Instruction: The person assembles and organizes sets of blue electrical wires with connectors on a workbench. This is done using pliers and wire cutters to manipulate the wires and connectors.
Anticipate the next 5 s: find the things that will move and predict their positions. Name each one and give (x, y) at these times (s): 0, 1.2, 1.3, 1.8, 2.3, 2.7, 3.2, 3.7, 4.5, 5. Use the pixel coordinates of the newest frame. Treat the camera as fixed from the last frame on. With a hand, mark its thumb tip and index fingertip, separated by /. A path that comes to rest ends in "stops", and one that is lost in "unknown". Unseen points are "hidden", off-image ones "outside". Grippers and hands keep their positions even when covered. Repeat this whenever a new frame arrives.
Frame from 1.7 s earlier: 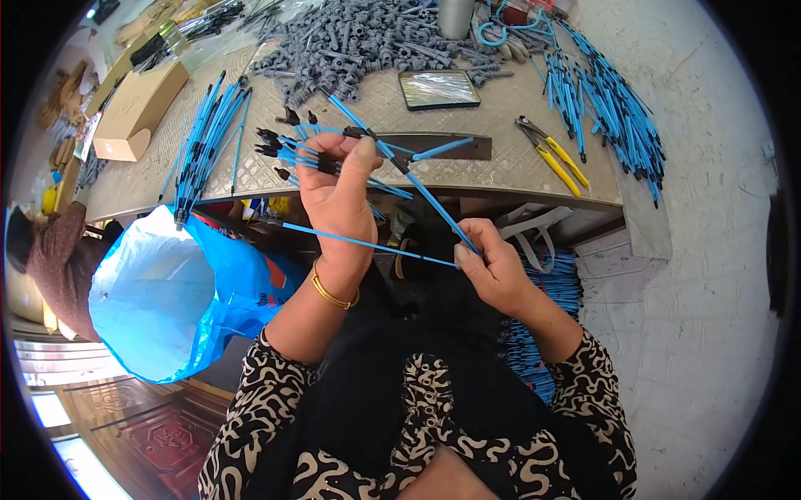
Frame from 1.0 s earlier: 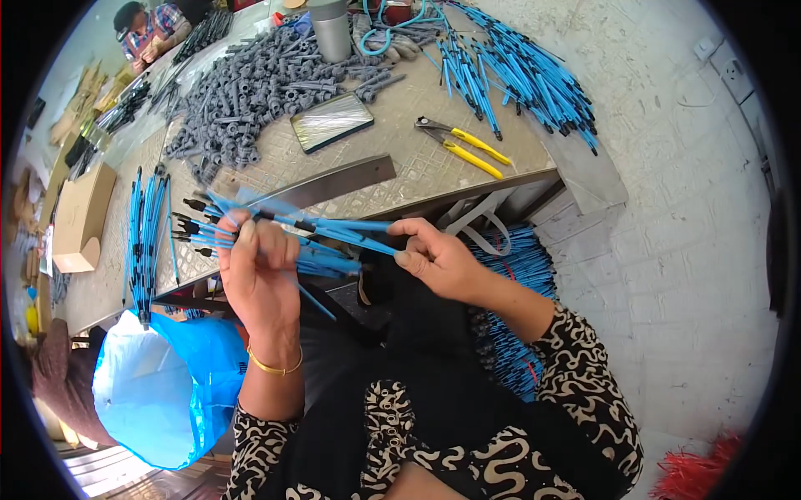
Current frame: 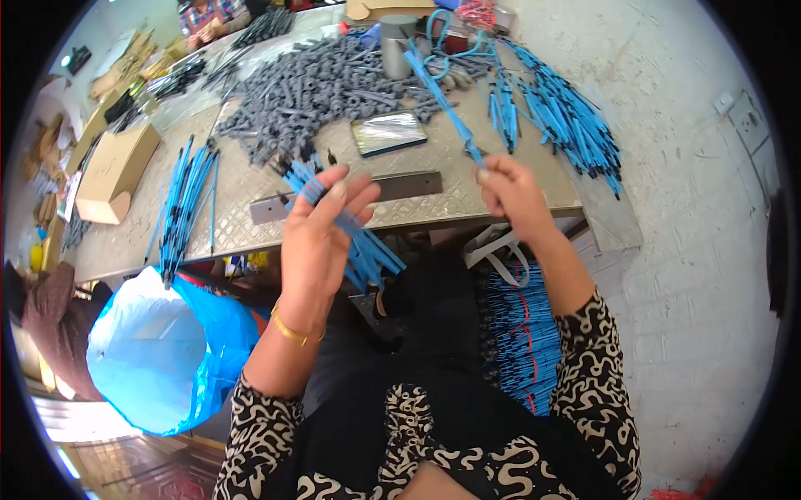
bundle of blue rods with black connectors: (335, 219) (329, 235) (322, 237) (269, 237) (212, 211) (263, 233) (285, 236) (291, 225) (285, 234) (318, 259)
blue hinged rod with black connectors: (448, 110) (358, 226) (346, 215) hidden hidden hidden hidden hidden hidden hidden
blue hinged rod with black connectors: hidden (509, 97) (509, 100) (520, 117) (415, 147) (347, 187) (330, 208) (336, 202) (326, 222) hidden
left hand: (337, 185)/(342, 169) (320, 237)/(311, 209) (323, 236)/(313, 211) (287, 226)/(275, 222) (228, 194)/(224, 194) (244, 197)/(249, 188) (258, 200)/(262, 194) (262, 195)/(272, 182) (281, 216)/(275, 198) (313, 292)/(320, 265)
right hand: (482, 180)/(480, 181) (504, 126)/(506, 126) (508, 127)/(510, 129) (543, 145)/(545, 153) (448, 255)/(450, 259) (395, 300)/(402, 293) (398, 292)/(394, 272) (410, 295)/(399, 273) (405, 298)/(397, 273) (496, 146)/(503, 146)

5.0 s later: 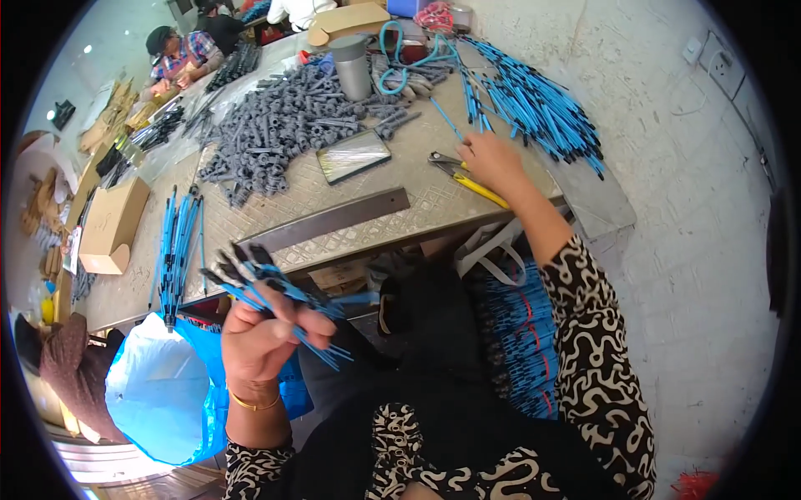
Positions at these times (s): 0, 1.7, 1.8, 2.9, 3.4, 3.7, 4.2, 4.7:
bundle of blue rods with black connectors: (278, 297) (233, 265) (225, 259) (239, 368) (237, 393) (246, 393) (282, 273) (304, 258)
blue hinged rod with black connectors: (473, 107) (277, 275) (272, 275) hidden hidden hidden hidden hidden
left hand: (278, 327)/(280, 303) (239, 243)/(236, 240) (236, 247)/(233, 242) (225, 335)/(244, 364) (225, 339)/(261, 354) (223, 352)/(261, 349) (265, 311)/(291, 280) (324, 273)/(331, 251)
right hand: (462, 154)/(470, 152) (362, 337)/(353, 325) (362, 336)/(351, 324) (309, 375)/(261, 294) (340, 382)/(306, 325) (331, 389)/(284, 337) (322, 187)/(300, 204) (370, 158)/(376, 151)

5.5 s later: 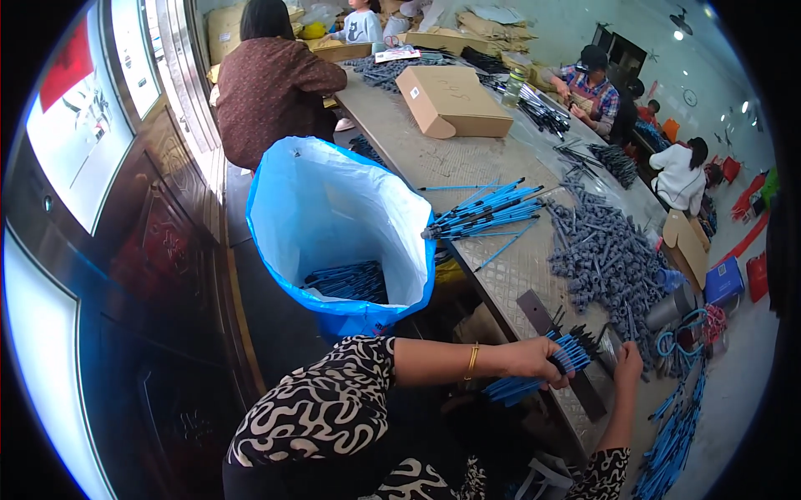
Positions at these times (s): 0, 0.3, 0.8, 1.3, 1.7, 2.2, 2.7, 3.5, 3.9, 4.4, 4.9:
thin metal wire pin: hidden hidden (612, 365) (580, 369) (591, 369) (587, 374) (579, 376) (570, 376) (571, 366) (572, 353) (559, 354)
left hand: (557, 383)/(570, 379) (559, 381)/(570, 376) (562, 386)/(570, 381) (559, 369)/(565, 368) (552, 379)/(558, 377) (548, 382)/(555, 380) (543, 388)/(552, 385) (539, 392)/(549, 390) (538, 394)/(545, 394) (543, 390)/(548, 389) (544, 388)/(552, 387)
right hand: (621, 350)/(623, 350) (625, 350)/(626, 347) (613, 387)/(611, 380) (585, 386)/(588, 377) (592, 389)/(599, 377) (588, 392)/(595, 378) (587, 390)/(590, 379) (573, 388)/(577, 385) (570, 379)/(585, 377) (587, 367)/(600, 362) (612, 348)/(614, 350)

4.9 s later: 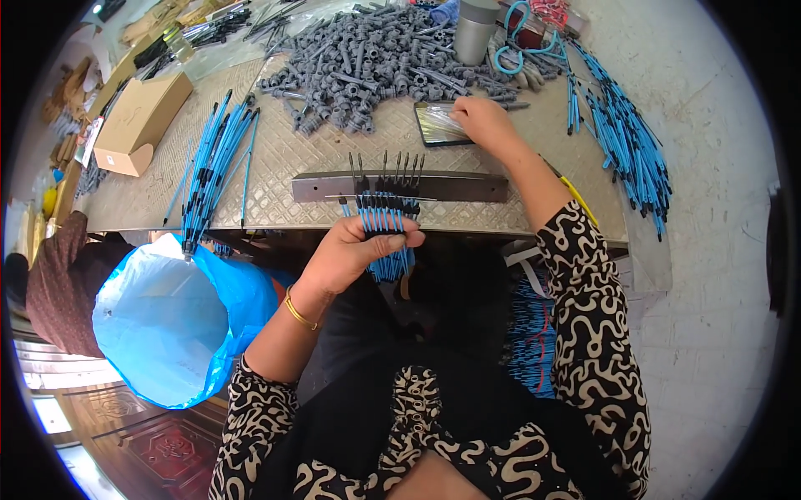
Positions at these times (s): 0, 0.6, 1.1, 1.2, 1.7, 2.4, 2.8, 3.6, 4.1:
bundle of blue rods with black connectors: (386, 219) (383, 219) (386, 221) (386, 221) (392, 224) (393, 230) (391, 233) (386, 234) (384, 238)
thin metal wire pin: (378, 197) (367, 194) (367, 200) (367, 201) (382, 216) (391, 229) (391, 235) (394, 249) (391, 250)
thin metal wire pin: hidden (437, 147) (424, 192) (424, 194) (416, 201) (410, 211) (403, 216) hidden hidden
left hand: (402, 242)/(413, 229) (399, 237)/(410, 225) (398, 242)/(410, 229) (398, 243)/(410, 229) (402, 250)/(414, 237) (405, 258)/(420, 246) (402, 261)/(417, 250) (401, 267)/(413, 257) (404, 268)/(420, 257)
right hand: (454, 115)/(459, 113) (456, 152)/(449, 142) (453, 205)/(440, 191) (452, 204)/(439, 191) (436, 220)/(421, 199) (429, 223)/(412, 198) (424, 228)/(406, 202) (410, 226)/(386, 204) (408, 234)/(382, 215)

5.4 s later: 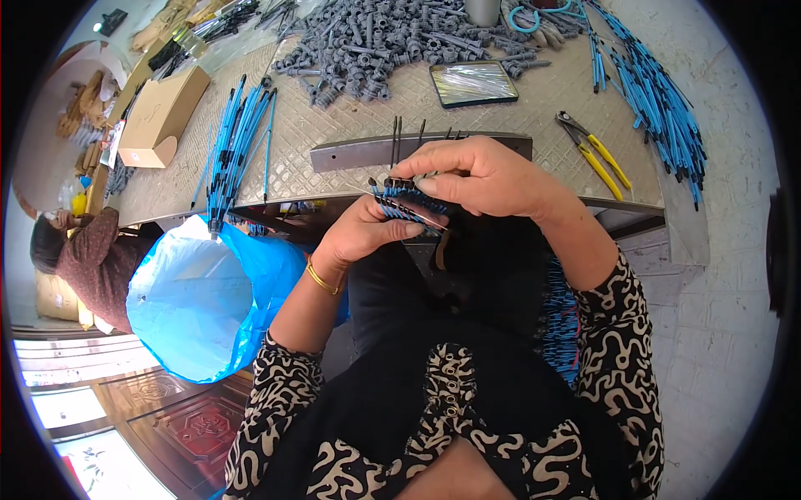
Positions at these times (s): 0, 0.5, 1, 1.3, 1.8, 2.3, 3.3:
bundle of blue rods with black connectors: (403, 203) (399, 206) (408, 199) (401, 203) (401, 193) (401, 187) (400, 184)
thin metal wire pin: (408, 211) (404, 216) (407, 197) (394, 193) (386, 186) (384, 181) (386, 169)
thin metal wire pin: (403, 181) (396, 189) (365, 162) (346, 170) (398, 162) (403, 155) (405, 146)
left hand: (420, 231)/(436, 221) (419, 235)/(436, 223) (428, 225)/(440, 210) (418, 220)/(430, 205) (420, 217)/(432, 203) (420, 217)/(430, 202) (418, 211)/(429, 196)
right hand: (427, 187)/(400, 178) (414, 193)/(396, 188) (383, 171)/(383, 161) (362, 173)/(366, 161) (403, 111)/(405, 107) (474, 74)/(479, 73) (481, 78)/(478, 74)

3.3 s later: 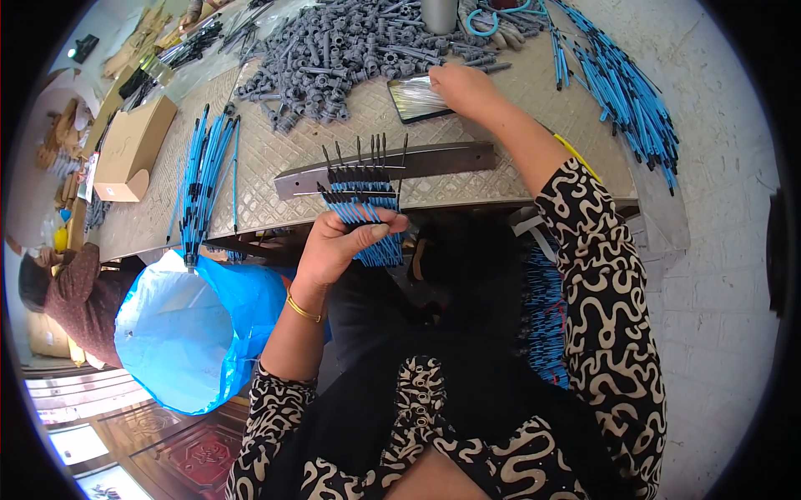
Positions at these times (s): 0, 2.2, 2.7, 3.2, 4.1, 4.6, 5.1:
bundle of blue rods with black connectors: (363, 206) hidden (362, 206) (357, 207) (346, 213) (346, 213) (338, 216)
thin metal wire pin: (348, 192) hidden (343, 195) (336, 197) (329, 203) (319, 211) (302, 209)
thin metal wire pin: (364, 167) hidden (364, 166) (358, 172) (338, 178) (327, 186) (315, 186)
thin metal wire pin: (429, 80) hidden (394, 135) (377, 137) (358, 142) (375, 145) hidden

